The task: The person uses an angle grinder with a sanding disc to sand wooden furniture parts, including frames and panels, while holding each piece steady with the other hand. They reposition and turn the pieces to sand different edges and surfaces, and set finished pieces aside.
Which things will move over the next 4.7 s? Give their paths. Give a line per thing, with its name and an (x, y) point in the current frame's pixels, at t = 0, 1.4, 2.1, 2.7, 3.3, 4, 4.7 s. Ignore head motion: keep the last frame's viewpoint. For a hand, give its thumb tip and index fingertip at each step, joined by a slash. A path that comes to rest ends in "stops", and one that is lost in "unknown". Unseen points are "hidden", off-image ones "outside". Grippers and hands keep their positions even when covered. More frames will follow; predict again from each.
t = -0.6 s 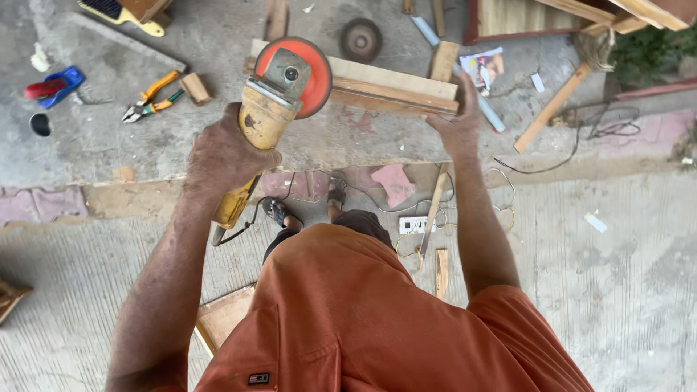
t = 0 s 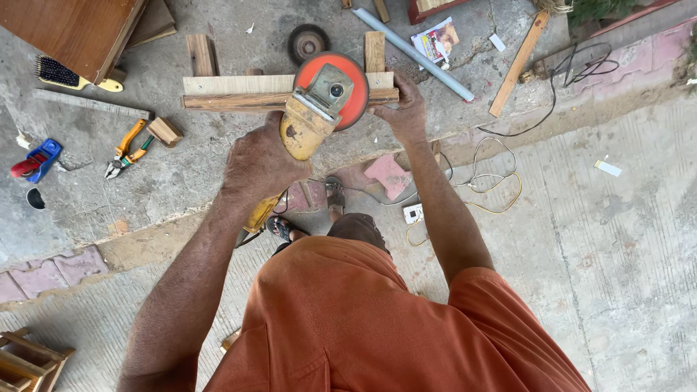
yellow angle grinder with orange sanding disc: (304, 131) (184, 150) (164, 225) (174, 242) (171, 247) (155, 212) (221, 186)
wooden panel frame with short legs: (285, 91) (301, 91) (314, 85) (290, 85) (302, 98) (292, 98) (295, 103)
left hand: (306, 171)/(285, 120) (212, 178)/(168, 150) (193, 236)/(165, 226) (199, 254)/(177, 246) (196, 258)/(175, 250) (186, 238)/(146, 216) (237, 218)/(204, 187)
right hand: (368, 111)/(387, 72) (371, 109)/(389, 72) (382, 106)/(392, 75) (361, 111)/(375, 74) (265, 131)/(255, 82) (332, 100)/(327, 61) (349, 78)/(345, 65)

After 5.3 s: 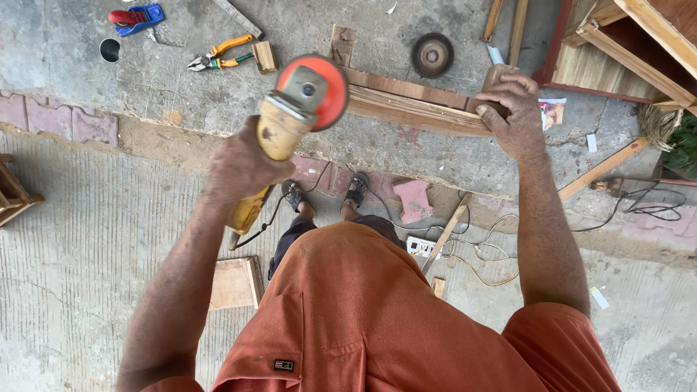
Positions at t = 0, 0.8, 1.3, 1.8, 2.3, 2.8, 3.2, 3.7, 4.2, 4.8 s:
yellow angle grinder with orange sanding disc: (279, 135) (311, 134) (407, 138) (436, 132) (438, 128) (261, 108) (201, 153) (205, 177) (205, 183) (220, 176)
wooden panel frame with short legs: (405, 103) (397, 104) (378, 100) (370, 95) (374, 91) (403, 101) (411, 94) (432, 91) (424, 100) (395, 142)
left hand: (290, 167)/(267, 130) (316, 171)/(296, 122) (396, 176)/(393, 120) (421, 169)/(423, 115) (421, 164)/(425, 108) (276, 145)/(248, 106) (223, 176)/(201, 155) (224, 196)/(209, 177) (226, 201)/(209, 184) (238, 195)/(225, 176)
right hand: (476, 112)/(481, 98) (456, 136)/(473, 115) (448, 137)/(474, 108) (442, 135)/(472, 107) (448, 131)/(473, 104) (461, 133)/(480, 109) (466, 132)/(480, 109) (400, 112)/(418, 61) (372, 113)/(375, 68) (391, 189)/(392, 151)

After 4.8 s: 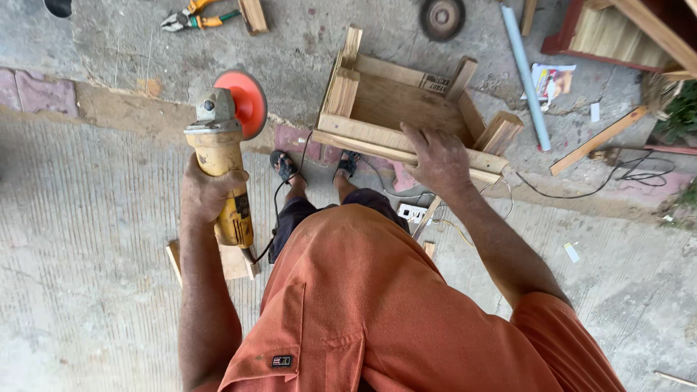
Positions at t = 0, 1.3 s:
yellow angle grinder with orange sanding disc: (219, 156) (222, 176)
wooden panel frame with short legs: (408, 114) (390, 143)
left hand: (241, 176)/(223, 154) (242, 193)/(225, 171)
right hand: (402, 164)/(406, 125) (383, 196)/(379, 192)

